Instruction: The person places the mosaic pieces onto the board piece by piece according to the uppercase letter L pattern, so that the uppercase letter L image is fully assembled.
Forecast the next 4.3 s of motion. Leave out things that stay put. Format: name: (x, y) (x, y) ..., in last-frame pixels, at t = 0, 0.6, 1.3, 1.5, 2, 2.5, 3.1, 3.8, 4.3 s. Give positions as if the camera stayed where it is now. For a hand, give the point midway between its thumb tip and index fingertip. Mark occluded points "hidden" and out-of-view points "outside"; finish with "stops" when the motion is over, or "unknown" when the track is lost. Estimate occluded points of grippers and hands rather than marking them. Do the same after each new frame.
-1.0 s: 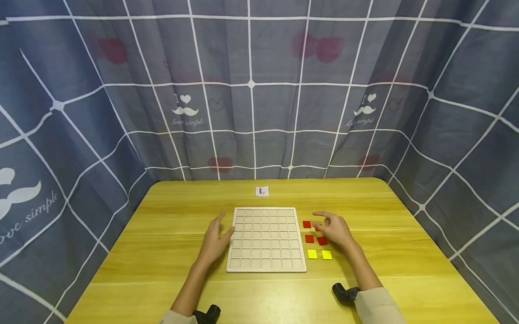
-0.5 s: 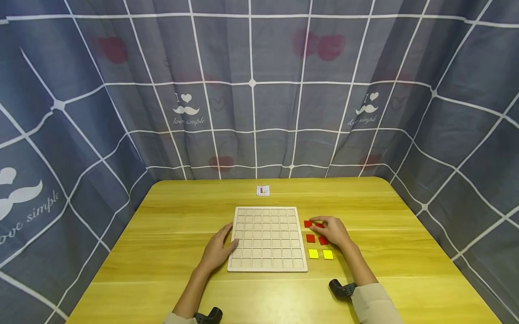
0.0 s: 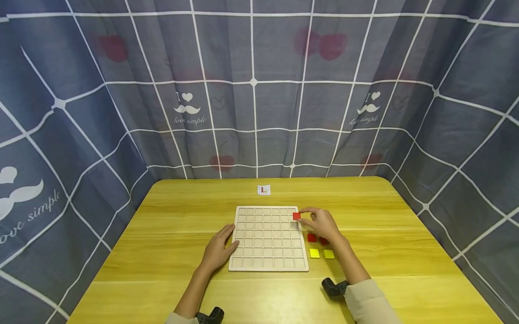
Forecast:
red square mosaic tile: (297, 216) (264, 216) (258, 218) stops
red square mosaic tile: (321, 226) (321, 226) (321, 226) (321, 226) (321, 226) (321, 226) (315, 224) (264, 222) (258, 224)
right hand: (297, 219) (263, 218) (258, 219) (261, 219) (288, 217) (323, 222) (316, 226) (263, 223) (258, 226)

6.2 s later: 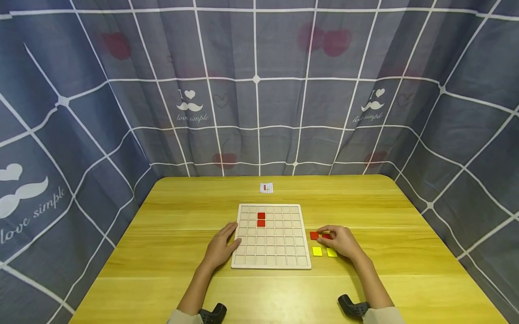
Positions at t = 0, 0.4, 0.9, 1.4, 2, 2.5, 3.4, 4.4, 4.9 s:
red square mosaic tile: (314, 236) (301, 228) (271, 228) (261, 230) stops
red square mosaic tile: (327, 237) (327, 237) (327, 237) (327, 237) (327, 237) (327, 237) (327, 239) (270, 237) (261, 240)
right hand: (317, 238) (303, 231) (271, 230) (261, 232) (271, 233) (316, 229) (328, 241) (269, 241) (260, 242)

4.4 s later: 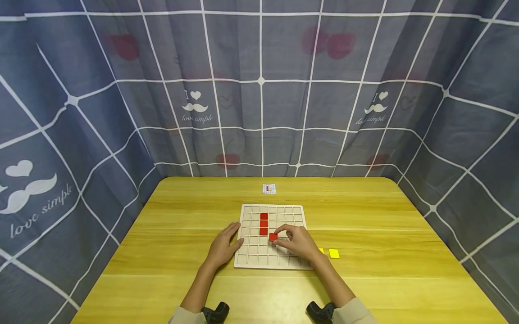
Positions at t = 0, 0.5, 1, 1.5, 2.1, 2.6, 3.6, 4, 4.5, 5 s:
yellow square mosaic tile: (321, 250) (321, 250) (321, 250) (321, 250) (319, 252) (318, 245) (277, 235) (273, 238) stops
right hand: (272, 241) (262, 242) (273, 242) (314, 244) (321, 255) (320, 249) (278, 239) (273, 241) (273, 243) (289, 241)

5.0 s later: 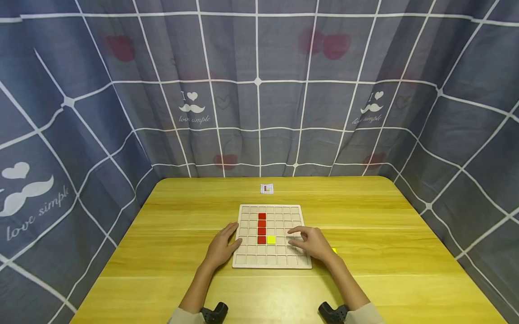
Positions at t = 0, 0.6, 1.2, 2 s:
yellow square mosaic tile: (334, 250) (334, 250) (332, 252) (311, 243)
right hand: (287, 240) (327, 244) (332, 256) (311, 246)

